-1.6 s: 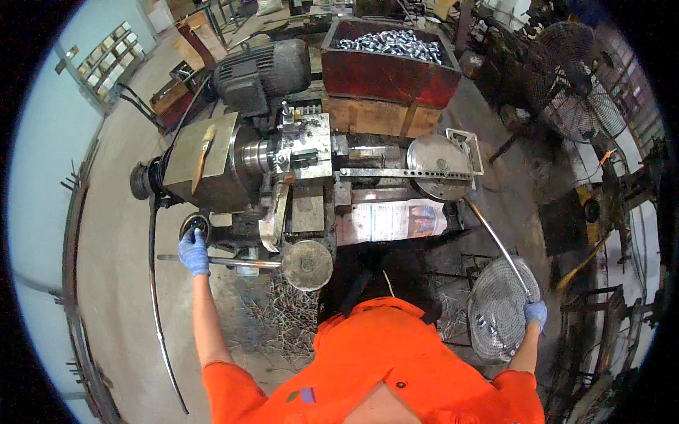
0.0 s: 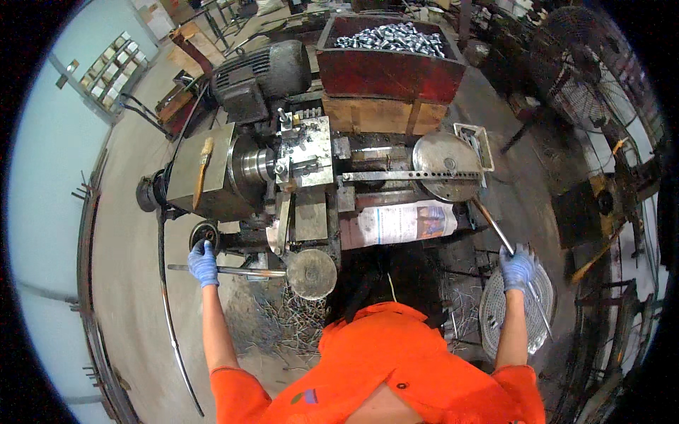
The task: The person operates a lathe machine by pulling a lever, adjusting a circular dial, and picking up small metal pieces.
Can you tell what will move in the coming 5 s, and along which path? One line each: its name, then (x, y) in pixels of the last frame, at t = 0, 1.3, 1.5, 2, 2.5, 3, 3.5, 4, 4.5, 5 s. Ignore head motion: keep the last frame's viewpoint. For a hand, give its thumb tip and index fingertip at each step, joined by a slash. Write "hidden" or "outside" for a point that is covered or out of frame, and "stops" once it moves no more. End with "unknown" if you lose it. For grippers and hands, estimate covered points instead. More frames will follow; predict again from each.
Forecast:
straight steel feed lever: (511, 258) (522, 165) stops
long curved clamping lever: (165, 302) (165, 302) (165, 302) (172, 302) (178, 282) (177, 264) (177, 278) (179, 296) (181, 318) (181, 318)
small shiny metal piece: hidden (290, 162) (290, 162) (273, 167) (286, 147) (366, 142) (512, 330) hidden hidden hidden
small shiny metal piece: hidden hidden hidden hidden hidden hidden hidden (499, 346) (394, 233) (337, 253)
left hand: (207, 242)/(204, 240) (264, 271)/(257, 274) (252, 272)/(244, 273) (181, 308)/(176, 316) (191, 284)/(189, 286) (189, 281)/(190, 285) (243, 278)/(247, 284) (215, 276)/(214, 280) (315, 234)/(321, 228) (335, 251)/(336, 248)
right hand: (505, 252)/(520, 246) (497, 227)/(507, 226) (439, 169)/(448, 167) (258, 189)/(270, 171) (267, 156)/(294, 148) (362, 143)/(370, 120) (515, 315)/(520, 323) (493, 344)/(504, 341) (395, 273)/(401, 249) (341, 279)/(342, 262)

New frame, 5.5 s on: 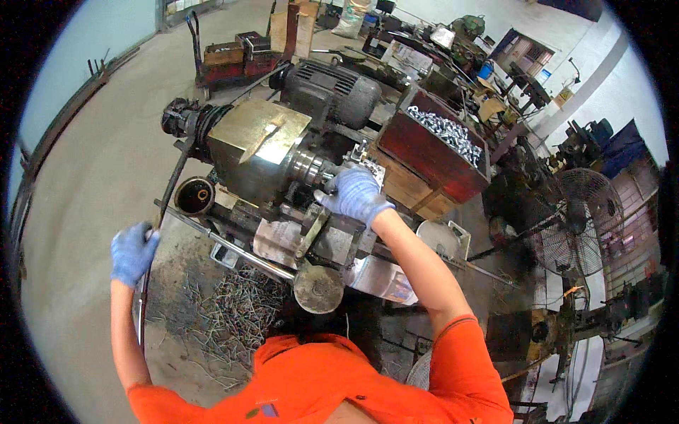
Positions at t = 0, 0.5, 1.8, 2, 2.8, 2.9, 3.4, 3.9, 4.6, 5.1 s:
straight steel feed lever: (492, 275) (492, 275) (492, 275) (485, 272) (489, 299) (488, 300) (488, 306) (487, 306) (462, 329) (444, 332)
steel cross-slide lever with round hub: (225, 245) (225, 245) (225, 245) (225, 245) (225, 245) (225, 245) (225, 245) (225, 245) (223, 244) (199, 236)
long curved clamping lever: (152, 249) (147, 276) (125, 245) stops
wooden-handled brush: (261, 139) (261, 139) (261, 139) (261, 139) (261, 139) (264, 135) (321, 181) (273, 150) (264, 137) (264, 137)
lathe carriage with shiny tool block: (364, 180) (364, 180) (364, 180) (364, 180) (353, 184) (352, 184) (352, 185) (355, 186) (345, 184) (361, 189)
left hand: (162, 238)/(155, 234) (155, 287)/(147, 290) (222, 257)/(214, 252) (207, 246)/(201, 241) (254, 154)/(240, 131) (260, 155)/(252, 138) (320, 186)/(316, 182) (274, 161)/(271, 151) (182, 214)/(183, 230) (172, 203)/(175, 216)
right hand: (319, 198)/(336, 190) (306, 188)/(322, 184) (447, 261)/(453, 261) (469, 278)/(475, 279) (474, 291)/(484, 289) (474, 293)/(483, 292) (474, 294)/(484, 295) (473, 297)/(483, 299) (477, 373)/(484, 377) (469, 383)/(473, 387)

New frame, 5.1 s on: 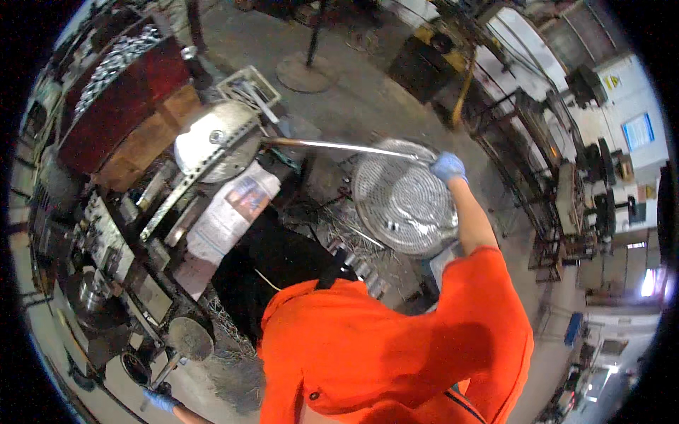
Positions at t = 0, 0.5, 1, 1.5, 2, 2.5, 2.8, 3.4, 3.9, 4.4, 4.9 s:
straight steel feed lever: (355, 148) (353, 149) (367, 142) (366, 144) (367, 147) (364, 152) (362, 154) (360, 155) (366, 166) (296, 71) (285, 72)
lathe carriage with shiny tool block: (108, 244) (103, 246) (118, 228) (117, 229) (116, 230) (111, 234) (110, 235) (110, 234) (104, 238) (111, 236) (113, 237)
left hand: (141, 384)/(151, 382) (146, 386)/(151, 382) (143, 380)/(151, 373) (142, 380)/(150, 374) (143, 379)/(150, 373) (142, 380)/(150, 374) (141, 380)/(150, 375) (140, 381)/(149, 376) (141, 381)/(149, 374) (147, 378)/(157, 369) (178, 342)/(173, 341)
right hand: (434, 165)/(442, 163) (435, 165)/(440, 162) (440, 166)/(448, 161) (442, 167)/(448, 166) (443, 174)/(450, 167) (441, 179)/(448, 172) (440, 181)/(448, 177) (440, 183)/(448, 179) (375, 163)/(384, 150) (317, 73)/(324, 53) (331, 130)/(341, 123)

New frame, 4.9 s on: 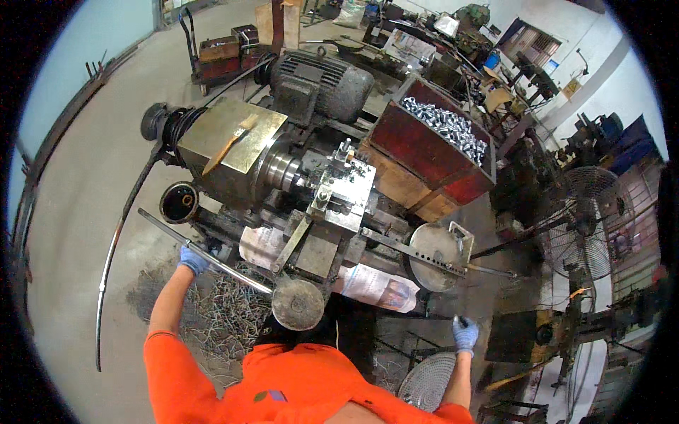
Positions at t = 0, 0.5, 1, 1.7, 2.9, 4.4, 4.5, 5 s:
long curved clamping lever: (108, 260) (108, 260) (108, 260) (117, 271) (124, 287) stops
small shiny metal piece: (302, 181) (302, 181) (307, 179) (299, 178) (365, 228) (436, 390) hidden hidden
small shiny metal piece: hidden hidden hidden hidden hidden hidden (421, 410) (419, 365)
left hand: (215, 252)/(211, 244) (216, 262)/(211, 259) (145, 253)/(147, 247) (127, 260)/(117, 262) (216, 160)/(200, 134) (169, 151)/(167, 151) (164, 160)/(163, 168) (159, 176)/(160, 170)
right hand: (455, 316)/(462, 318) (409, 230)/(412, 231) (302, 174)/(312, 173) (287, 190)/(302, 185) (360, 233)/(370, 218) (434, 388)/(436, 395) (417, 404)/(423, 409) (416, 405)/(423, 406)

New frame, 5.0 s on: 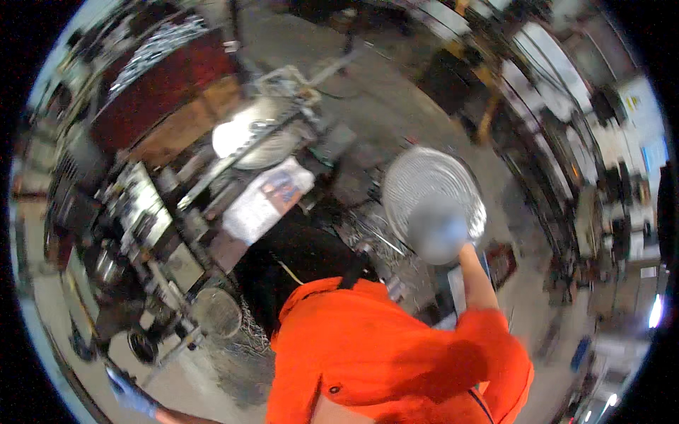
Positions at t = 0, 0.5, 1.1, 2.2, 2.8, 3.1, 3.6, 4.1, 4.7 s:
straight steel feed lever: (331, 69) (331, 69) (331, 69) (331, 69) (337, 64) (357, 67) (392, 104) (399, 130) (397, 133)
long curved clamping lever: outside outside (184, 418) outside outside stops
small shiny metal piece: (372, 216) (211, 192) (117, 259) (124, 248) (124, 248) (124, 248) (124, 248) hidden hidden
left hand: (110, 371)/(109, 365) (143, 414)/(140, 410) (194, 423)/(194, 420) (171, 417)/(164, 417) (189, 336)/(188, 337) (179, 370)/(182, 370) (149, 367)/(161, 366) (150, 363)/(158, 361) (151, 358)/(160, 360)
right hand: (432, 228)/(441, 220) (225, 206)/(222, 194) (118, 268)/(126, 238) (110, 239)/(119, 225) (286, 119)/(297, 108) (338, 93)/(332, 69) (380, 113)/(390, 103) (460, 162)/(468, 161) (455, 165)/(467, 165)

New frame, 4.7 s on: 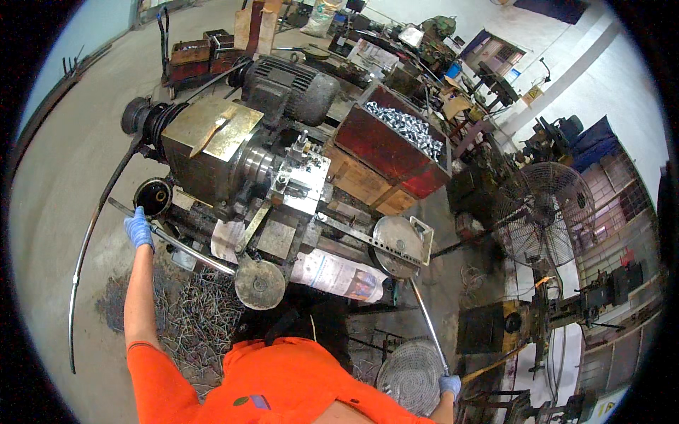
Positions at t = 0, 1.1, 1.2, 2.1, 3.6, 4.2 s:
straight steel feed lever: (430, 326) (428, 328) (429, 328) (423, 338) (447, 311) (453, 264)
lathe carriage with shiny tool block: (300, 180) (303, 179) (302, 180) (304, 180) (318, 179) (314, 178)
left hand: (140, 205)/(140, 216) (140, 205)/(142, 214) (141, 204)/(143, 213) (137, 203)/(141, 209) (134, 211)/(138, 217) (150, 238)/(148, 237)
right hand: (443, 375)/(449, 381) (442, 378)/(447, 383) (442, 378)/(447, 384) (435, 385)/(440, 387) (443, 315)/(449, 317) (423, 287)/(440, 278)

